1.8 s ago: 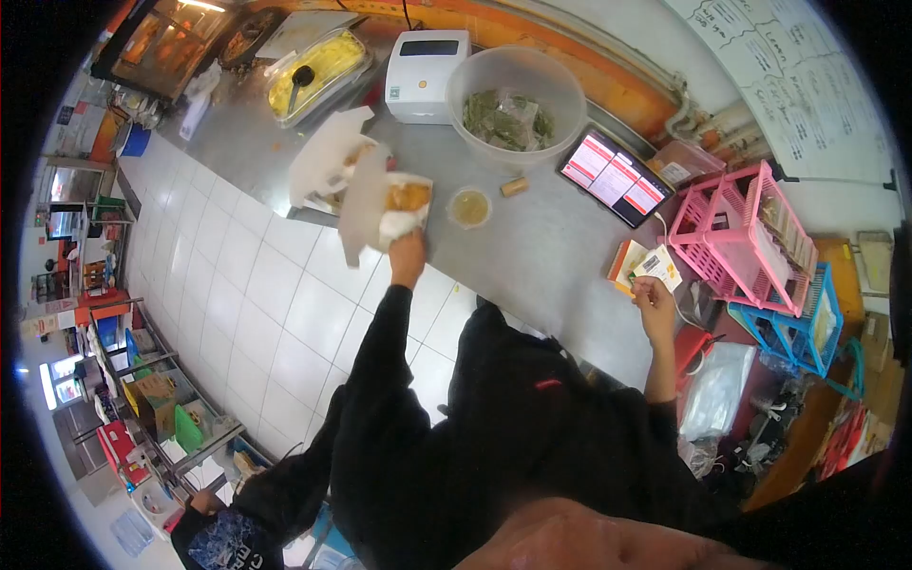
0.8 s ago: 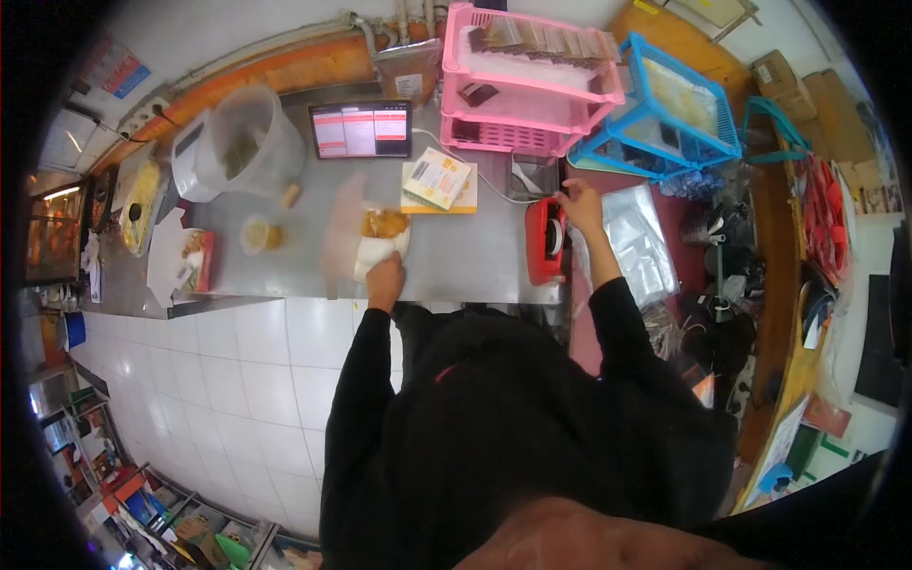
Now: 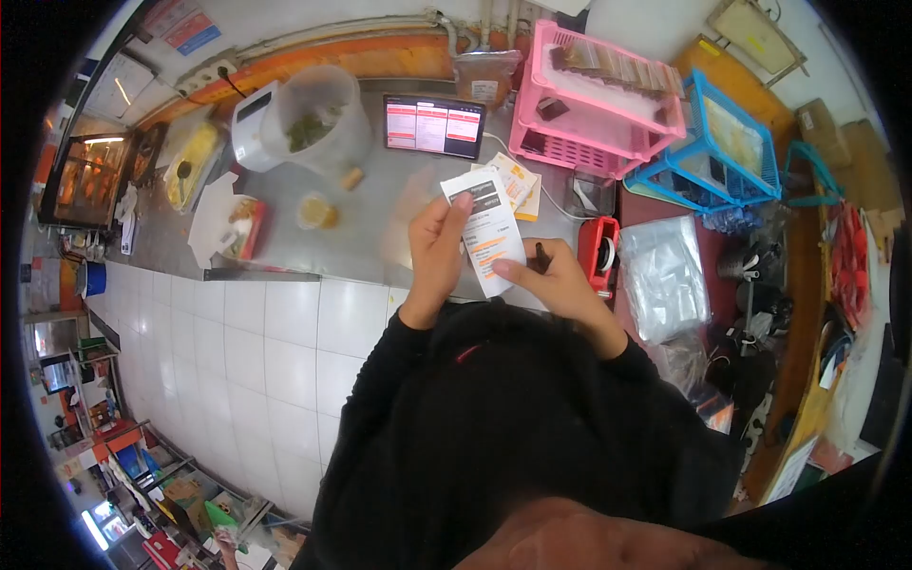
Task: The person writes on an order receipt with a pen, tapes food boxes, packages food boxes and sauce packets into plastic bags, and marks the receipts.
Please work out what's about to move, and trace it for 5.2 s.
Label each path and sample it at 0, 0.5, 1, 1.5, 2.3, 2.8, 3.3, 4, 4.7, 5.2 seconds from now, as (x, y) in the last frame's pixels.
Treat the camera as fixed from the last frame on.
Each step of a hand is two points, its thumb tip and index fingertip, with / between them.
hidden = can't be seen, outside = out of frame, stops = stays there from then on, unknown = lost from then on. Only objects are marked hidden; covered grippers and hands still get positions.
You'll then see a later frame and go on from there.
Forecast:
orange takeaway food box: (416, 214) (416, 214) (416, 214) (416, 214) (416, 214) (416, 214) (439, 238) (386, 251) (401, 248) (400, 243)
printed order receipt: (486, 231) (418, 220) (397, 237) (396, 241) (470, 248) (508, 245) (545, 254) stops
black pen: (540, 256) (531, 273) (521, 289) (523, 301) (634, 234) (588, 206) hidden hidden hidden hidden
left hand: (465, 202)/(479, 193) (378, 198)/(438, 148) (340, 221)/(418, 158) (337, 222)/(406, 161) (415, 219)/(497, 169) (496, 225)/(517, 193) (433, 272)/(419, 265) (352, 228)/(336, 211) (365, 233)/(373, 245) (391, 249)/(388, 213)
right hand: (498, 267)/(492, 262) (515, 234)/(488, 255) (480, 290)/(475, 271) (460, 303)/(455, 290) (620, 229)/(622, 229) (592, 231)/(593, 219) (548, 253)/(557, 243) (414, 227)/(419, 218) (433, 229)/(434, 233) (421, 242)/(425, 208)

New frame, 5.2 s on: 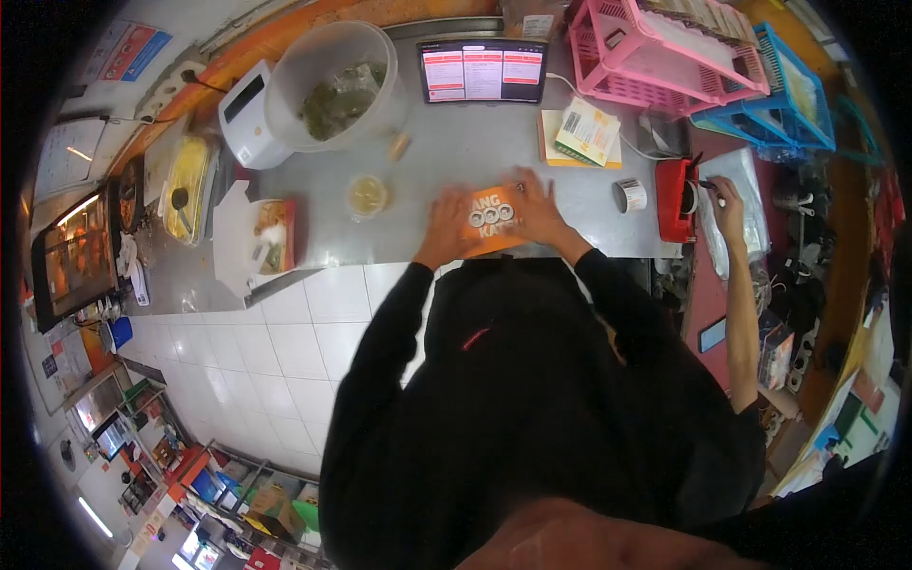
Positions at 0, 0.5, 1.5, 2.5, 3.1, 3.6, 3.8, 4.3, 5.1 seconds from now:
orange takeaway food box: (490, 218) (491, 217) (507, 209) (515, 215) (529, 215) stops
printed order receipt: (630, 195) (630, 195) (630, 195) (626, 190) (522, 219) (522, 222) (521, 221) (509, 220) (532, 221)
left hand: (477, 224)/(467, 185) (486, 250)/(503, 226) (501, 244)/(495, 182) (506, 246)/(492, 195) (526, 237)/(520, 202) (522, 240)/(520, 199) (525, 243)/(520, 202) (519, 247)/(515, 201) (503, 229)/(465, 226)
right hand: (511, 211)/(510, 172) (513, 242)/(495, 216) (679, 253)/(686, 261) (618, 189)/(625, 190) (551, 224)/(555, 209) (697, 232)/(695, 239) (686, 250)/(684, 261) (508, 236)/(523, 221) (810, 245)/(803, 247)

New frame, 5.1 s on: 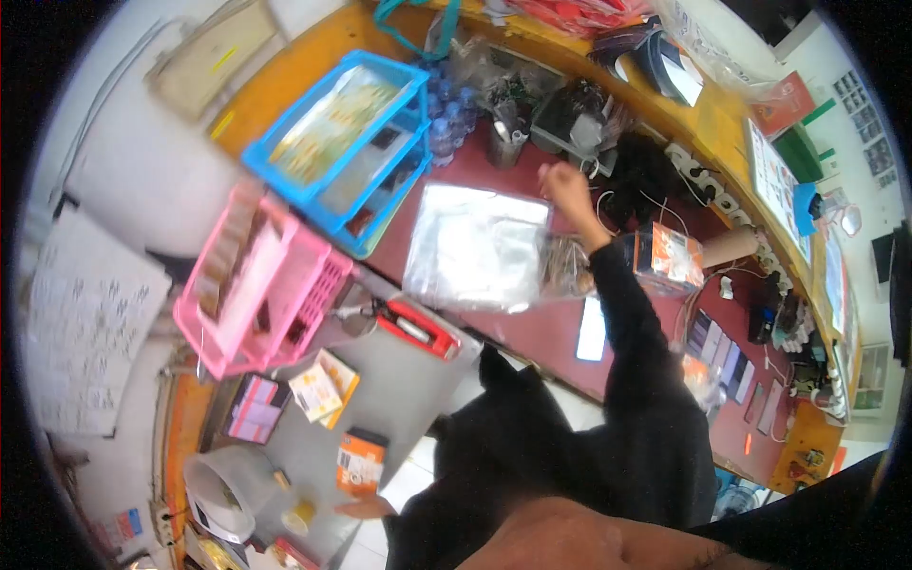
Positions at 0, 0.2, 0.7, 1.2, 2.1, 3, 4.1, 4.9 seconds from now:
small clear plastic bag: hidden hidden hidden hidden (449, 497) (392, 520) (402, 527) (383, 511)
left hand: (349, 491)/(333, 508) (381, 485)/(362, 501) (409, 467)/(381, 476) (425, 458)/(419, 453) (329, 523)/(395, 470) (390, 509)/(385, 510) (391, 523)/(388, 535) (366, 518)/(323, 524)
right hand: (543, 169)/(543, 181) (550, 97)/(549, 98) (564, 88)/(564, 89) (560, 78)/(556, 79) (506, 476)/(462, 479) (397, 537)/(399, 522) (403, 513)/(413, 514) (410, 478)/(412, 478)

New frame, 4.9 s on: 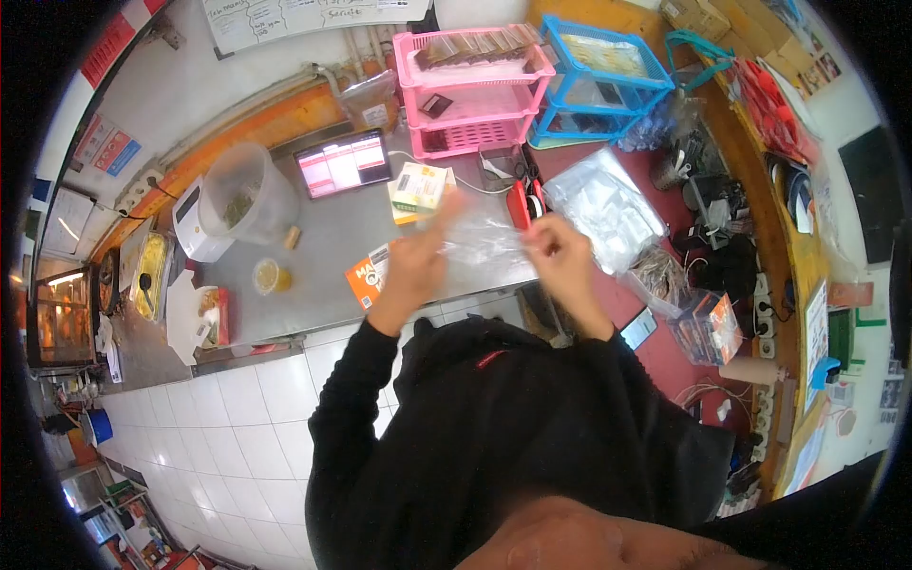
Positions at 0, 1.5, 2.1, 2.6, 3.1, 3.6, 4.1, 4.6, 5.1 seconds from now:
small cup of yellow sauce: (272, 276) (272, 276) (259, 290) (275, 243) (282, 274) (300, 290) (301, 289) (286, 290) (271, 283)
small clear plastic bag: (484, 242) (309, 272) (276, 335) (253, 241) (283, 280) (303, 294) (307, 291) (296, 289) (286, 281)
left hand: (451, 243)/(450, 188) (301, 289)/(300, 276) (279, 352)/(261, 339) (269, 278)/(245, 244) (282, 287)/(280, 279) (305, 307)/(293, 297) (288, 307)/(291, 305) (288, 292)/(277, 278) (271, 290)/(261, 272)
right hand: (529, 240)/(540, 234) (316, 263)/(316, 251) (248, 284)/(252, 273) (276, 248)/(285, 220) (284, 287)/(273, 258) (308, 308)/(305, 261) (327, 282)/(328, 281) (307, 276)/(304, 272) (298, 276)/(288, 261)

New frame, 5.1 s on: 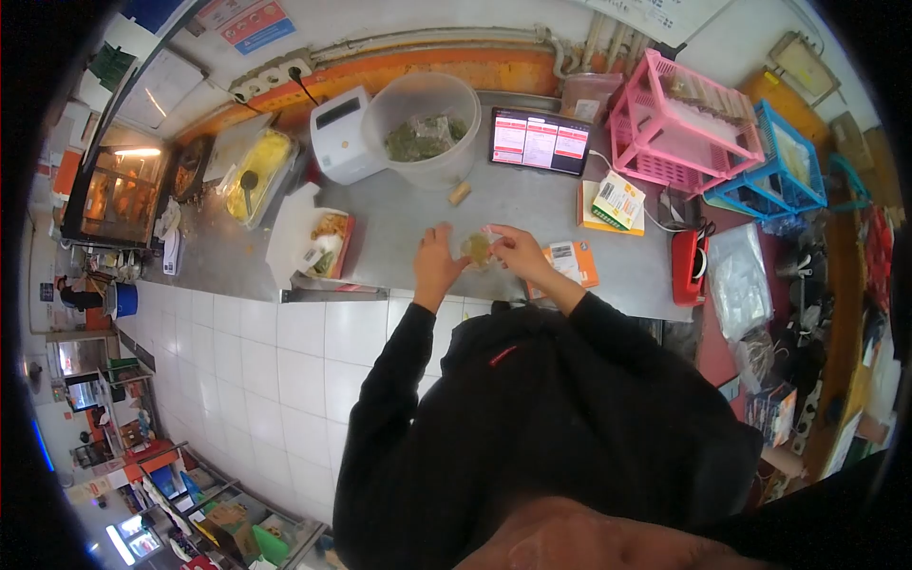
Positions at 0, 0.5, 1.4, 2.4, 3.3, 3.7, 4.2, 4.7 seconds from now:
left hand: (454, 251)/(450, 228) (444, 248)/(439, 229) (472, 241)/(476, 235) (487, 238)/(487, 215) (465, 217)/(470, 216) (456, 226)/(460, 226) (523, 230)/(506, 214) (752, 304)/(762, 277)
right hand: (494, 248)/(485, 227) (499, 268)/(496, 262) (496, 242)/(491, 226) (492, 222)/(494, 199) (493, 243)/(490, 237) (508, 274)/(507, 269) (739, 293)/(739, 289) (741, 296)/(742, 293)

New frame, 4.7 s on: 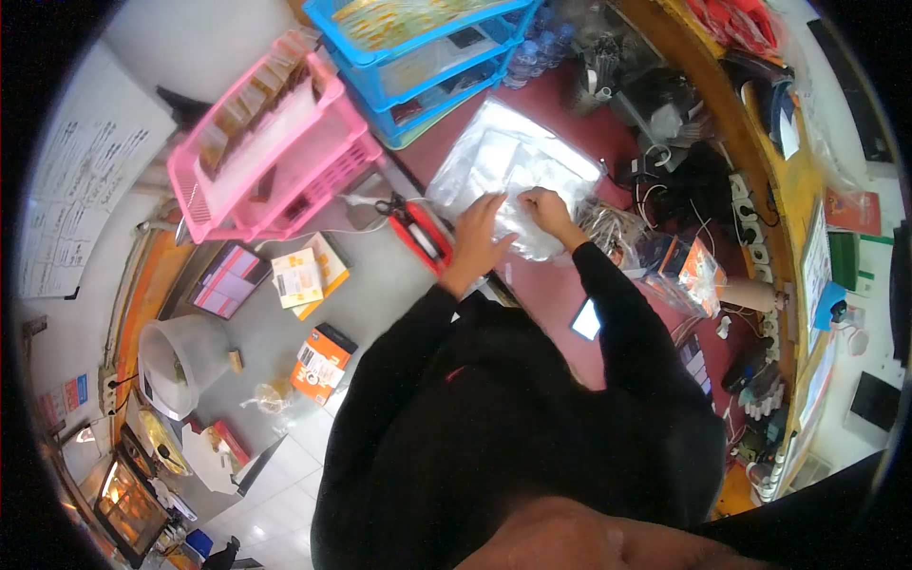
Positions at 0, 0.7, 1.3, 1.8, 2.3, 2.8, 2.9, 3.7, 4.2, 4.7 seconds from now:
large clear plastic bag: (516, 214) (520, 206) (621, 209) (478, 256) (366, 397) (371, 392) (391, 409) (497, 201) (510, 215) (509, 219)
left hand: (515, 238)/(503, 195) (519, 233)/(514, 169) (523, 209)/(498, 159) (338, 371)/(426, 254) (383, 398)/(393, 372) (327, 380)/(324, 382) (330, 383)/(326, 384) (437, 245)/(435, 216) (446, 255)/(431, 199) (449, 250)/(438, 197)
right hand: (523, 205)/(524, 198) (524, 206)/(523, 202) (665, 173)/(652, 160) (622, 215)/(611, 201) (382, 426)/(388, 412) (411, 396)/(381, 374) (402, 372)/(386, 339) (566, 228)/(559, 166) (647, 120)/(662, 117) (660, 116)/(666, 126)

